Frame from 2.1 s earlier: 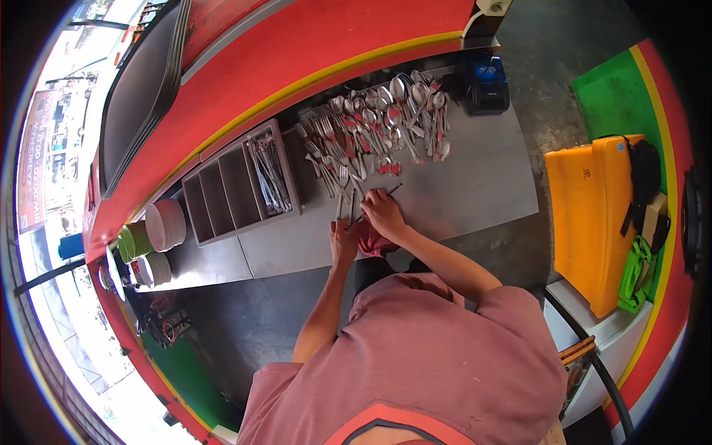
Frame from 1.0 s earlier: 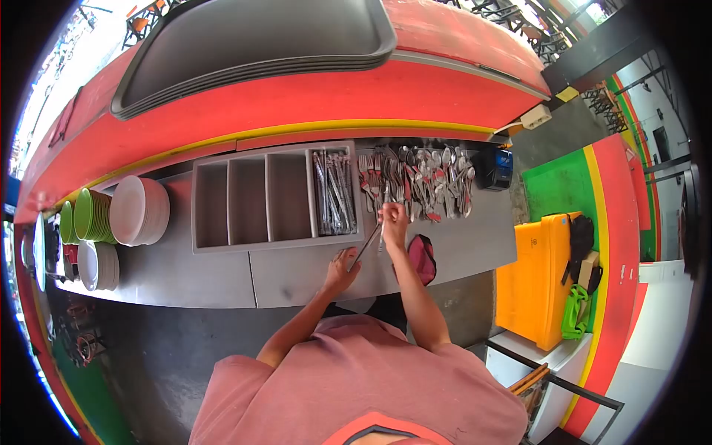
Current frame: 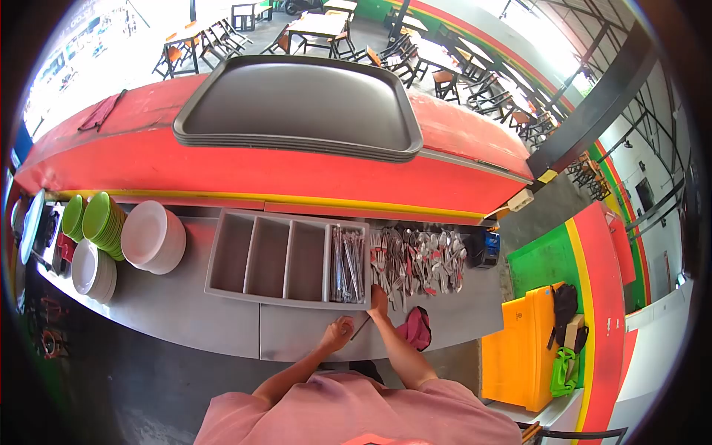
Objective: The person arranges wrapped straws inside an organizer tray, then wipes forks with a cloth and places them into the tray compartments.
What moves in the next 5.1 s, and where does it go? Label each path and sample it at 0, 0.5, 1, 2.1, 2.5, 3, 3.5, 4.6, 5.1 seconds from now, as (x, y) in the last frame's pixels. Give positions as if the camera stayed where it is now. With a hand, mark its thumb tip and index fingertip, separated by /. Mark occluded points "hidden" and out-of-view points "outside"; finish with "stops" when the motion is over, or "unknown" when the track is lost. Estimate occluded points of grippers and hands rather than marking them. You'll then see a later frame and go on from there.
wrapped straw: hidden hidden hidden (347, 272) (340, 248) (345, 256) (343, 259) hidden hidden
wrapped straw: hidden hidden hidden (360, 306) (358, 257) (361, 261) (357, 261) hidden hidden
left hand: (352, 327)/(351, 320) (352, 323)/(352, 318) (352, 322)/(352, 318) (360, 293)/(357, 294) (345, 273)/(339, 274) (350, 282)/(345, 274) (349, 285)/(345, 276) (342, 382)/(348, 377) (355, 377)/(351, 378)
right hand: (365, 292)/(368, 290) (368, 288)/(371, 284) (367, 300)/(374, 297) (362, 303)/(360, 297) (360, 271)/(365, 263) (360, 298)/(363, 288) (358, 304)/(363, 288) (351, 305)/(365, 283) (353, 304)/(367, 282)

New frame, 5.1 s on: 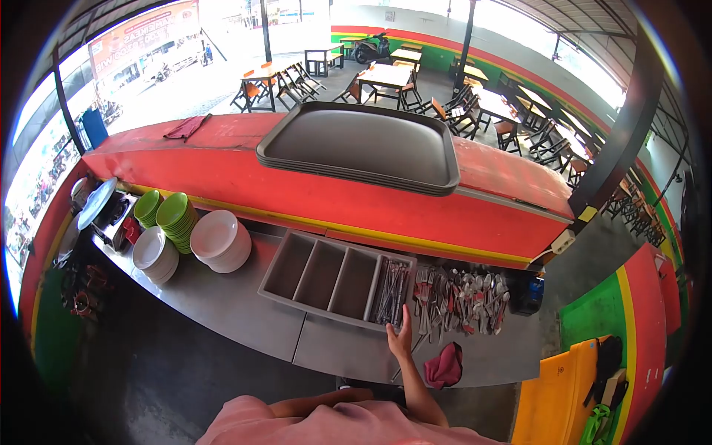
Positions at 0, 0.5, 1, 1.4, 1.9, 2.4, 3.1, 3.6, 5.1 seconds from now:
wrapped straw: (408, 357) (408, 357) (408, 357) (408, 357) (419, 350) (423, 347) (432, 340) (409, 314) (394, 292)
left hand: (377, 397)/(373, 399) (403, 399)/(391, 400) (420, 397)/(408, 397) (425, 381)/(423, 379) (419, 357)/(410, 352) (420, 353)/(415, 354) (435, 335)/(429, 337) (408, 335)/(407, 335) (387, 315)/(380, 305)
right hand: (389, 324)/(405, 305) (415, 335)/(420, 322) (448, 352)/(453, 342) (438, 370)/(450, 347) (446, 362)/(449, 349) (455, 355)/(459, 344) (442, 358)/(440, 352) (413, 338)/(411, 336) (402, 322)/(403, 317)

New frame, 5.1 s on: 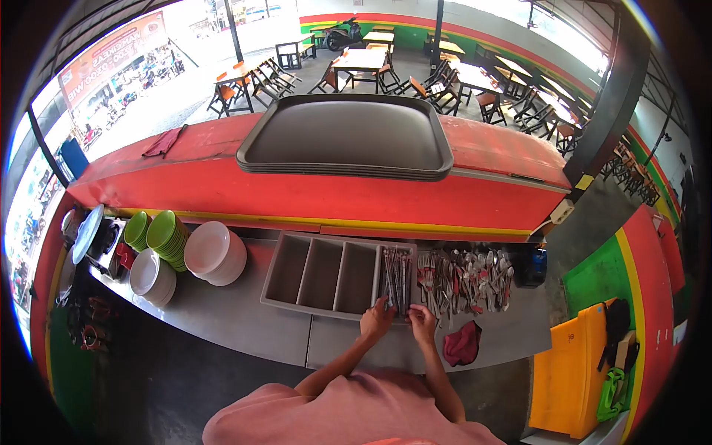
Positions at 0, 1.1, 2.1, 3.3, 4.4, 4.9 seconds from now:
dark pink cloth: (462, 344) (457, 346) (454, 346) (445, 327) (433, 298) (396, 314)
metal fork: (437, 321) (437, 321) (437, 321) (433, 341) (390, 324) (387, 325)
left hand: (394, 307)/(386, 298) (429, 333)/(420, 326) (445, 335)/(439, 332) (446, 342)/(442, 341) (390, 337)/(389, 335) (387, 333)/(388, 329)
right hand: (410, 312)/(410, 307) (450, 350)/(471, 318) (455, 357)/(464, 321) (450, 331)/(455, 318) (438, 295)/(447, 290) (389, 317)/(404, 303)

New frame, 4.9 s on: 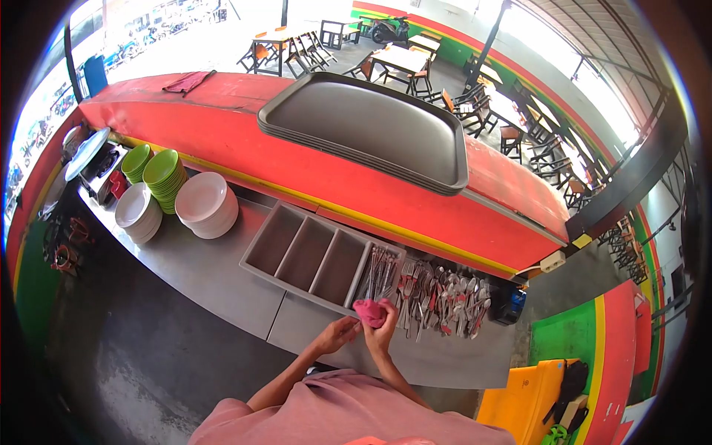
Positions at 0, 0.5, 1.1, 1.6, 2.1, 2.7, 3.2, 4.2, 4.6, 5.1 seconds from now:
dark pink cloth: (370, 313) (395, 315) (347, 325) (368, 332) (378, 362) (335, 340) (333, 338) (358, 348) (406, 342) (444, 336)
metal fork: (358, 322) (365, 322) (334, 336) (341, 351) (338, 343) (290, 290) (293, 282) (309, 263) stops
left hand: (358, 329)/(359, 326) (346, 339)/(347, 346) (328, 339)/(329, 355) (328, 360)/(326, 379) (332, 364)/(331, 378) (289, 318)/(286, 316) (283, 299)/(285, 308) (301, 307)/(300, 314) (364, 331)/(363, 335) (417, 331)/(404, 330)
right hand: (364, 314)/(382, 305) (395, 315)/(411, 311) (337, 328)/(355, 318) (363, 333)/(380, 325) (374, 359)/(387, 351) (332, 349)/(341, 334) (328, 346)/(340, 333) (356, 345)/(369, 341) (406, 339)/(416, 335) (442, 333)/(450, 329)

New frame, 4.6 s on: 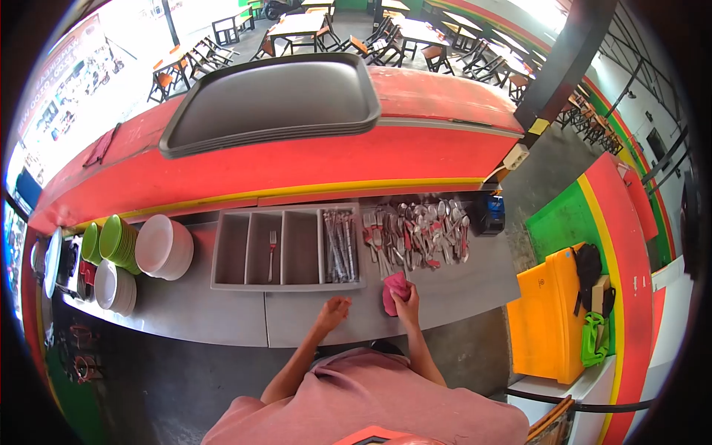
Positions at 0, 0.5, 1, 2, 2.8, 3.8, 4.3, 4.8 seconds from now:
dark pink cloth: (395, 293) (432, 271) (425, 272) (410, 276) (393, 295) (413, 280) (432, 272) (434, 274)
metal fork: (384, 260) (393, 261) (393, 258) (403, 282) (389, 308) (398, 314) (405, 310) (413, 295)
left hand: (348, 300)/(349, 303) (403, 277)/(390, 281) (399, 272)/(392, 278) (400, 282)/(403, 288) (388, 311)/(389, 315) (393, 328)/(394, 332) (397, 323)/(397, 329) (403, 305)/(404, 310)
right hand: (393, 290)/(402, 282) (429, 269)/(435, 262) (422, 271)/(428, 263) (409, 273)/(411, 267) (392, 304)/(390, 287) (409, 285)/(415, 270) (435, 268)/(440, 259) (431, 276)/(436, 263)

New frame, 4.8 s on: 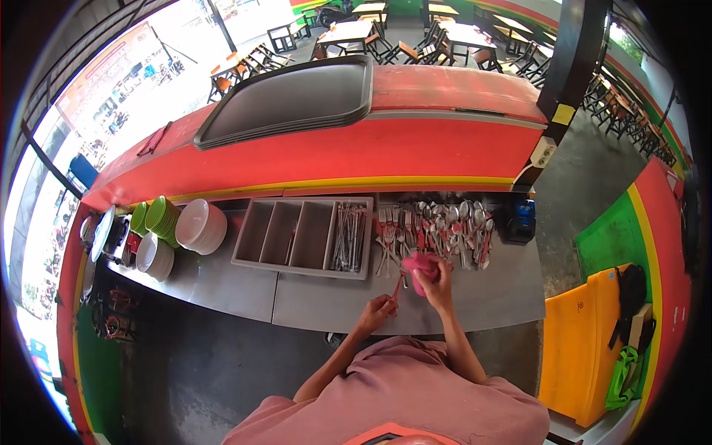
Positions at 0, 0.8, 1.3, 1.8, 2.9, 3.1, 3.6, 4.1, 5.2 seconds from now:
dark pink cloth: (422, 269) (416, 257) (436, 264) (417, 288) (421, 288) (429, 284) (431, 282) (432, 284) (423, 283)
metal fork: (397, 289) (402, 282) (395, 270) (402, 299) (401, 305) (407, 307) (407, 299) (404, 295) (386, 291)
left hand: (393, 300)/(396, 307) (400, 298)/(402, 303) (388, 298)/(393, 307) (397, 308)/(399, 321) (391, 316)/(386, 336) (395, 320)/(385, 341) (390, 314)/(383, 332) (383, 309)/(380, 328) (372, 302)/(376, 320)
right hand: (416, 271)/(426, 258) (411, 260)/(423, 249) (439, 255)/(447, 250) (417, 279)/(422, 273) (419, 278)/(428, 272) (430, 274)/(438, 269) (433, 272)/(441, 268) (433, 273)/(441, 270) (424, 273)/(433, 267)

